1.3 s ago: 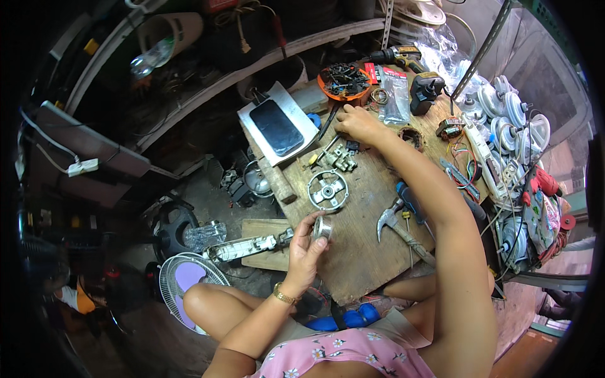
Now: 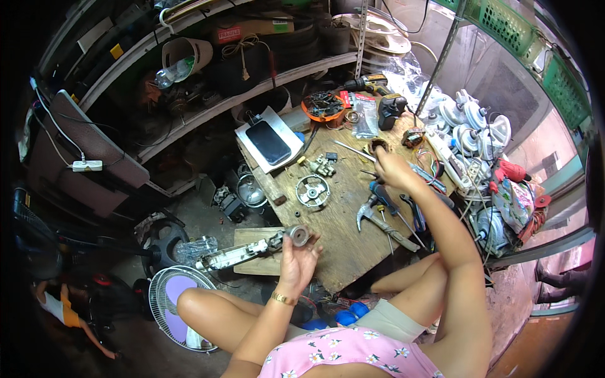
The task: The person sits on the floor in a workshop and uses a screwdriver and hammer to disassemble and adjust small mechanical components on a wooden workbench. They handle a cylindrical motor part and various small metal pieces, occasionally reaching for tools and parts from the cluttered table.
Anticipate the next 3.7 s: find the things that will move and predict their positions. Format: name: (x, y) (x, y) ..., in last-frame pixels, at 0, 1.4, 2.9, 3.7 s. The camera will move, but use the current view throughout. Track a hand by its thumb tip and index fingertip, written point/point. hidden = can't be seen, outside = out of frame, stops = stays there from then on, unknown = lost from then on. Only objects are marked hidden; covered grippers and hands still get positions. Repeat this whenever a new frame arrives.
cylindrical metal motor rotor: (298, 235) (308, 250) (325, 272) (331, 271)
thin steel motor shaft: (354, 151) (316, 214) (322, 244) (326, 244)
small black oil bottle: (388, 115) (391, 115) (355, 221) (360, 223)
left hand: (285, 235)/(308, 227) (287, 247)/(318, 246) (313, 269)/(334, 268) (322, 271)/(337, 268)
right hand: (375, 164)/(378, 159) (394, 120)/(407, 105) (370, 222)/(356, 211) (372, 220)/(363, 214)

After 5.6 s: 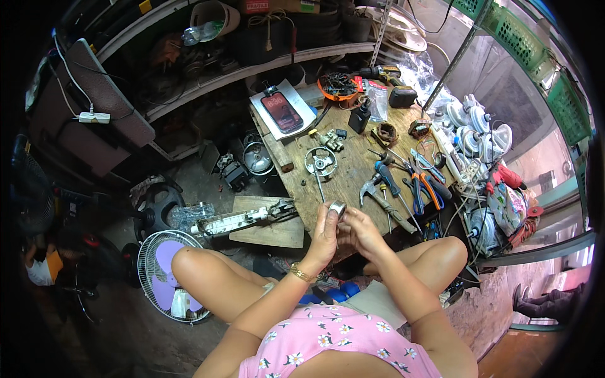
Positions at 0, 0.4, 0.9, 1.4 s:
cylindrical metal motor rotor: (337, 210) (347, 217) (323, 212) hidden
thin steel motor shaft: (320, 187) (337, 189) (353, 210) (351, 210)
left hand: (331, 210)/(340, 204) (338, 219)/(346, 208) (307, 211)/(331, 206) unknown
right hand: (344, 216)/(335, 212) (360, 220)/(357, 215) (400, 200)/(402, 200) (390, 201)/(391, 198)

